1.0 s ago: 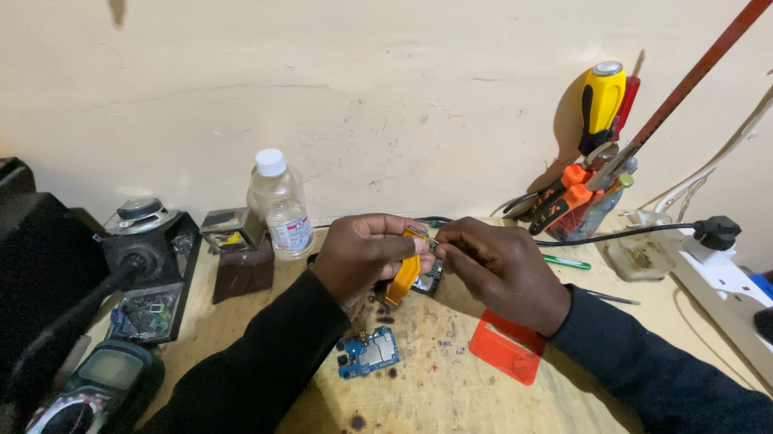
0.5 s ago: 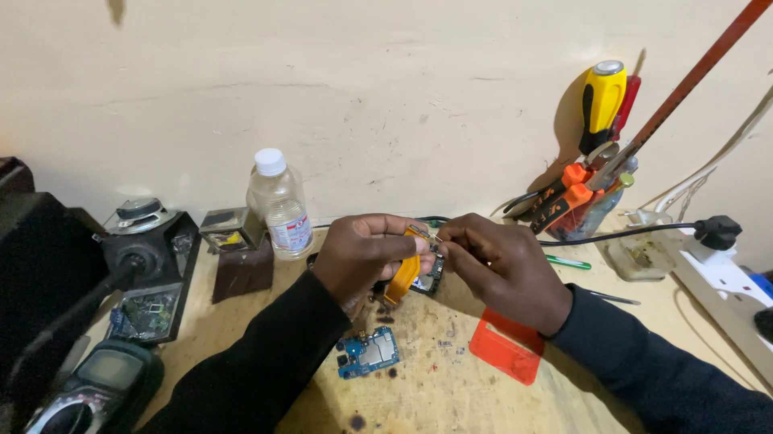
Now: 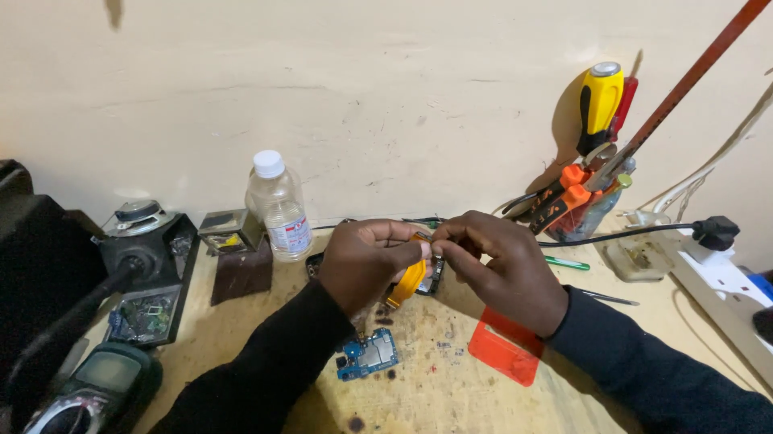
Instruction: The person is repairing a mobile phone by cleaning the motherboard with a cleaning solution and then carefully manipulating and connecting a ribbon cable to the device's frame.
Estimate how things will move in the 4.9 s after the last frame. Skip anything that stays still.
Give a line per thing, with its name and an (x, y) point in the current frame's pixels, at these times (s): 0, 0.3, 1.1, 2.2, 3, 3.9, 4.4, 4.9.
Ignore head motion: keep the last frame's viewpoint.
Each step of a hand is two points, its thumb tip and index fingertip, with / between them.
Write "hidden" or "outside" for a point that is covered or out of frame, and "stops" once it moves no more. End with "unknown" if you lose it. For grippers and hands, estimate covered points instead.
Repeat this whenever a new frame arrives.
orange ribbon cable: (413, 275) (420, 286) (419, 292) (417, 286) (410, 273) stops
left hand: (432, 247)/(431, 238) (440, 256)/(443, 243) (434, 261)/(437, 254) (438, 263)/(440, 260) (434, 247)/(431, 242) (428, 243)/(424, 235) stops
right hand: (438, 244)/(433, 238) (448, 242)/(442, 244) (452, 254)/(443, 254) (466, 230)/(452, 246) (457, 231)/(443, 221) (444, 242)/(430, 234) stops

